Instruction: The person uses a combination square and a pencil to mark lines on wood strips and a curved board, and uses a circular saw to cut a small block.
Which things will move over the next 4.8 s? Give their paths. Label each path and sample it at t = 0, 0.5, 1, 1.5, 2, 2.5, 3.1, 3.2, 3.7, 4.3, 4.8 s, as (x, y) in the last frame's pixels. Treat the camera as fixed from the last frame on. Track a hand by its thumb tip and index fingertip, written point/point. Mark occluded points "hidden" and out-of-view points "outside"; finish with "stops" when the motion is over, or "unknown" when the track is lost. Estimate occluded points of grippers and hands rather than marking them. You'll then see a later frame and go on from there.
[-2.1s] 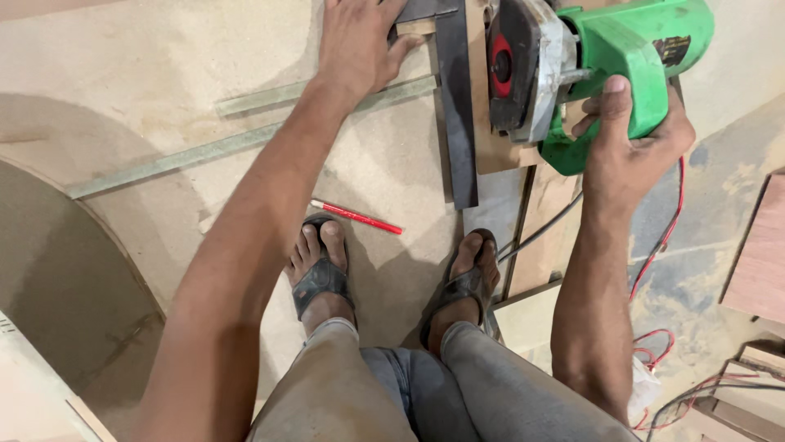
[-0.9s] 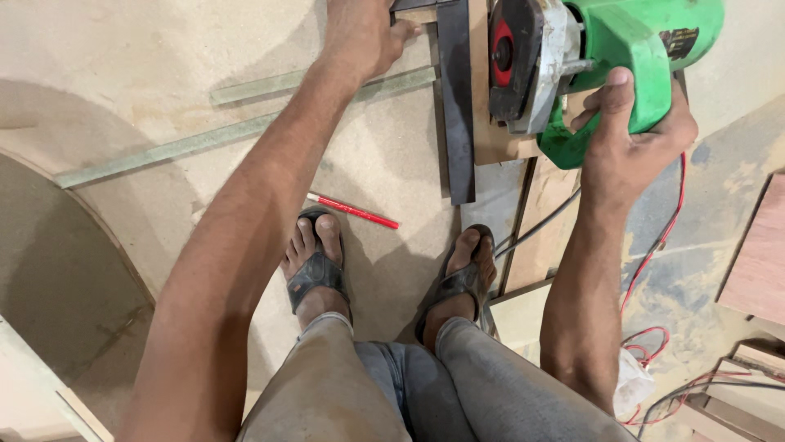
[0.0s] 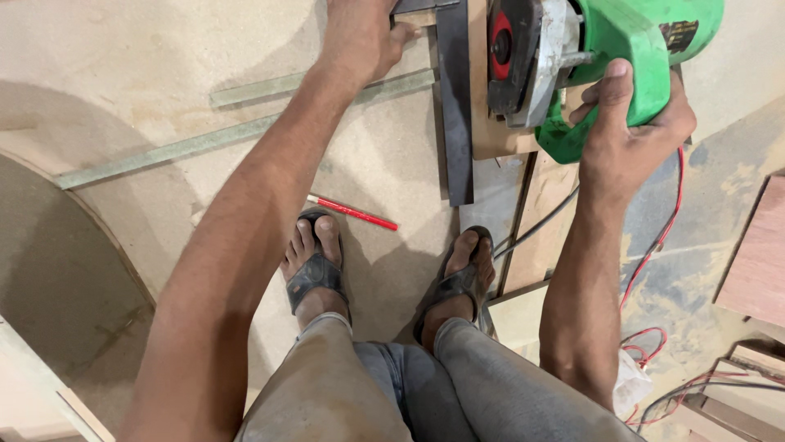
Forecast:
green circular saw: (594, 55) (587, 52) (585, 43) (645, 21) (748, 47) (751, 74) stops
metal try square: (455, 76) (453, 83) (454, 77) (432, 88) (454, 100) (459, 107) (456, 112) (457, 110) (448, 123) (436, 93) (436, 93)
long pale wood strip: (417, 18) (414, 25) (416, 20) (476, 18) (549, 10) (549, 15) (507, 51) (504, 55) (537, 52) (583, 68) (563, 141)
left hand: (421, 32)/(404, 3) (420, 38)/(408, 2) (421, 34)/outside (404, 53)/outside (428, 69)/outside (431, 69)/outside (427, 74)/(429, 2) (425, 76)/(428, 2) (425, 88)/(426, 12) (497, 102)/(516, 51) (502, 124)/(543, 113)
right hand: (621, 64)/(606, 74) (620, 57)/(603, 65) (628, 25)/(617, 38) (745, 4)/(696, 17) (726, 120)/(720, 105) (679, 166)/(662, 164) (502, 61)/(503, 33) (502, 68)/(502, 43) (511, 67)/(513, 43) (544, 88)/(550, 72) (555, 151)/(555, 140)

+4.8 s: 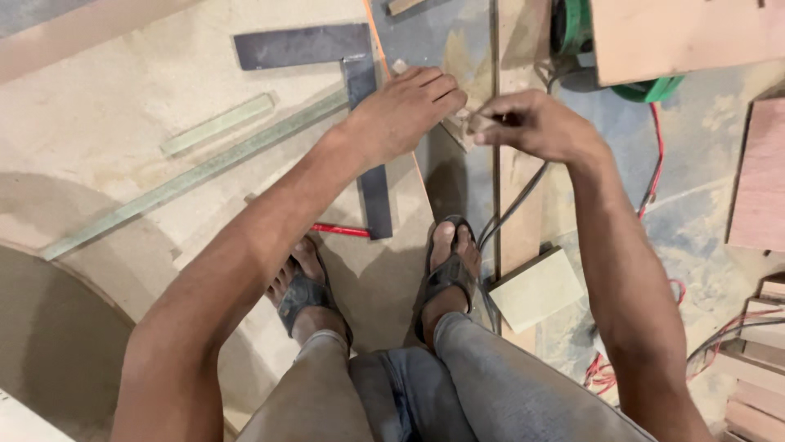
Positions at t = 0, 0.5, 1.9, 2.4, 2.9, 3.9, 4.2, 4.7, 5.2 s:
bundle of short wood strips: hidden hidden (248, 63) outside outside outside outside outside outside
short green wood strip: (218, 124) (218, 124) (79, 180) outside hidden hidden hidden hidden hidden
left hand: (421, 114)/(458, 96) (443, 156)/(460, 143) (103, 208)/(77, 199) outside (47, 190)/outside outside outside outside outside
right hand: (480, 134)/(480, 122) (468, 17)/outside (208, 57)/(208, 60) outside outside outside outside outside outside

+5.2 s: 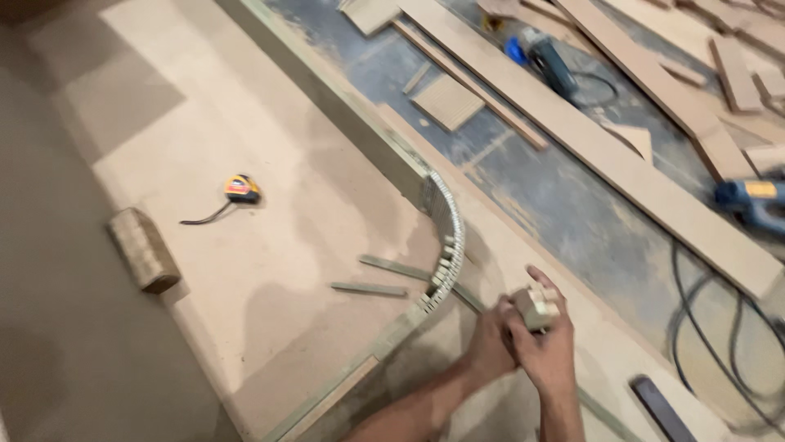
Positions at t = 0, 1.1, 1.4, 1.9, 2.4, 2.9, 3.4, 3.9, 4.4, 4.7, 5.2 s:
bundle of short wood strips: (535, 308) (561, 303) (548, 306) (552, 309) (597, 318) (591, 307) (551, 293) (544, 306) (532, 300) (532, 294) (457, 284)
short green wood strip: hidden hidden hidden hidden (516, 312) (500, 296) stops
short tan wood strip: hidden hidden hidden hidden hidden hidden (422, 234) (453, 269) (463, 282) (462, 295) (456, 298)
left hand: (537, 332)/(527, 296) (532, 338)/(521, 288) (550, 329)/(538, 281) (546, 324)/(548, 289) (529, 294)/(512, 292) (560, 318)/(557, 306) (423, 246)/(422, 230) (434, 283)/(444, 275) (437, 291)/(449, 281) (445, 287)/(451, 285) (443, 298)/(449, 287)
right hand: (503, 308)/(521, 279) (536, 304)/(557, 289) (526, 311)/(544, 293) (543, 328)/(554, 300) (582, 331)/(590, 308) (573, 321)/(572, 303) (553, 291)/(541, 278) (544, 303)/(536, 303) (531, 300)/(522, 290) (533, 297)/(523, 296) (465, 295)/(443, 272)

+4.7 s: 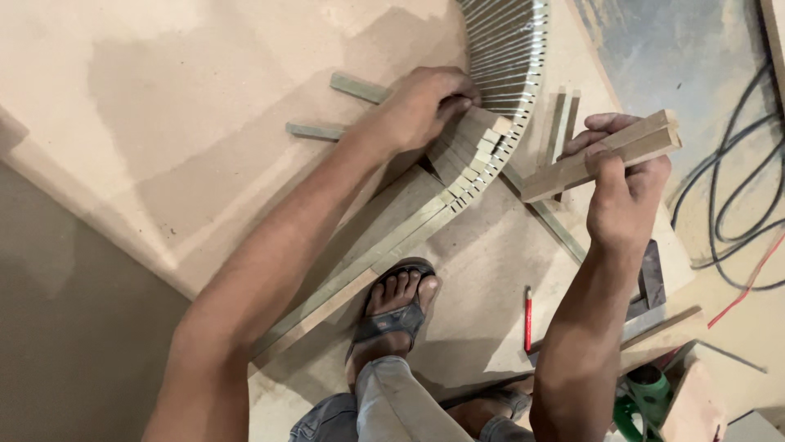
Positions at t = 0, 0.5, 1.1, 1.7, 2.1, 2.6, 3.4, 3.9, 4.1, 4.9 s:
bundle of short wood strips: (604, 155) (517, 132) (491, 125) (490, 130) (481, 117) (489, 129) (479, 132) (504, 72) (578, 51) (523, 155)
short tan wood strip: (488, 120) (477, 122) (452, 118) (450, 132) (458, 129) (455, 143) (445, 138) (464, 143) (468, 151) (469, 158)
left hand: (465, 102)/(475, 99) (459, 119)/(469, 100) (425, 161)/(449, 124) (414, 136)/(449, 107) (427, 134)/(442, 129) (413, 153)/(443, 133) (425, 154)/(437, 141) (430, 145)/(436, 143) (437, 140)/(446, 130) (448, 147)/(450, 135)
right hand: (602, 159)/(588, 153) (520, 151)/(500, 104) (514, 144)/(500, 113) (510, 150)/(478, 114) (481, 144)/(460, 121) (502, 153)/(479, 123) (516, 140)/(480, 118) (516, 95)/(500, 58) (530, 71)/(528, 43) (515, 170)/(499, 128)

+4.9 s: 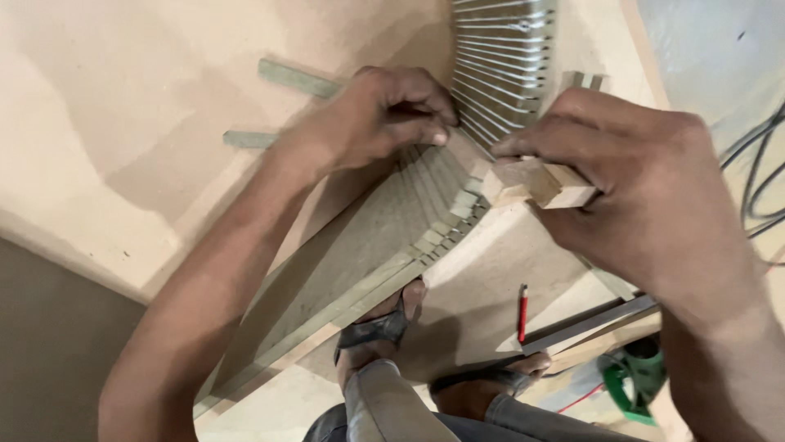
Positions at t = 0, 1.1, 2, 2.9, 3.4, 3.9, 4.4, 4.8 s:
bundle of short wood strips: (540, 184) (522, 154) (520, 147) (563, 47) (686, 44) (638, 18) hidden hidden
short tan wood strip: (469, 155) (471, 135) (471, 136) (466, 152) (473, 148) (465, 158) (448, 162) (448, 156)
left hand: (442, 139)/(446, 121) (431, 126)/(459, 109) (444, 133)/(448, 122) (429, 115)/(457, 113) (424, 137)/(439, 127) (412, 143)/(426, 132) (411, 130)/(408, 125) (434, 148)/(424, 99)
right hand: (526, 199)/(511, 145) (513, 175)/(516, 146) (509, 177)/(486, 130) (547, 75)/(584, 29) (632, 87)/(635, 69) (589, 91)/(637, 40) (547, 97)/(580, 28) (303, 159)/(305, 70)

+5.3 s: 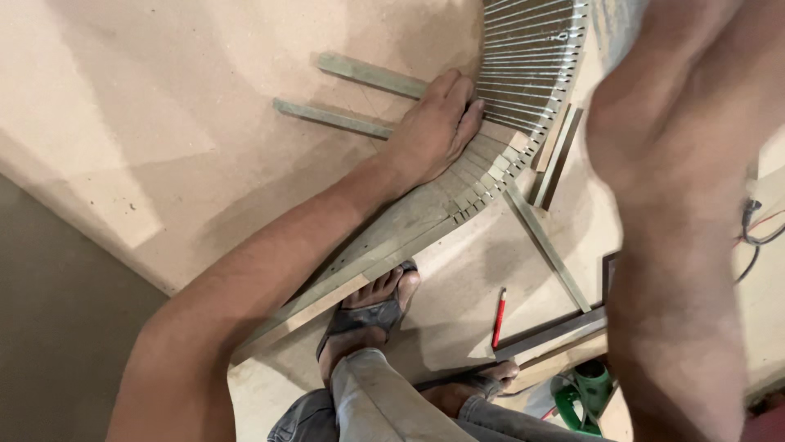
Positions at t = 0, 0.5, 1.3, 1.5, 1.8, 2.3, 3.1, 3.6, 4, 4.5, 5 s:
short tan wood strip: (504, 135) (497, 138) (488, 123) (485, 119) (481, 112) (489, 110) (492, 108) (479, 105) (514, 121) (508, 113) (500, 112)
left hand: (481, 107)/(474, 98) (476, 111)/(470, 97) (472, 110)/(464, 110) (463, 119)/(476, 107) (447, 159)/(474, 130) (429, 171)/(444, 153) (453, 164)/(466, 133) (468, 103)/(480, 87) (483, 117)/(494, 99) (481, 106)/(491, 91) (476, 107)/(484, 99)
right hand: (484, 106)/(498, 65) (522, 71)/(532, 4) (512, 179)/(470, 158) (507, 175)/(472, 151) (511, 190)/(483, 151) (519, 190)/(490, 151) (546, 174)/(514, 123) (520, 181)/(483, 110) (549, 145)/(539, 98) (541, 139)/(533, 110) (539, 130)/(524, 104)

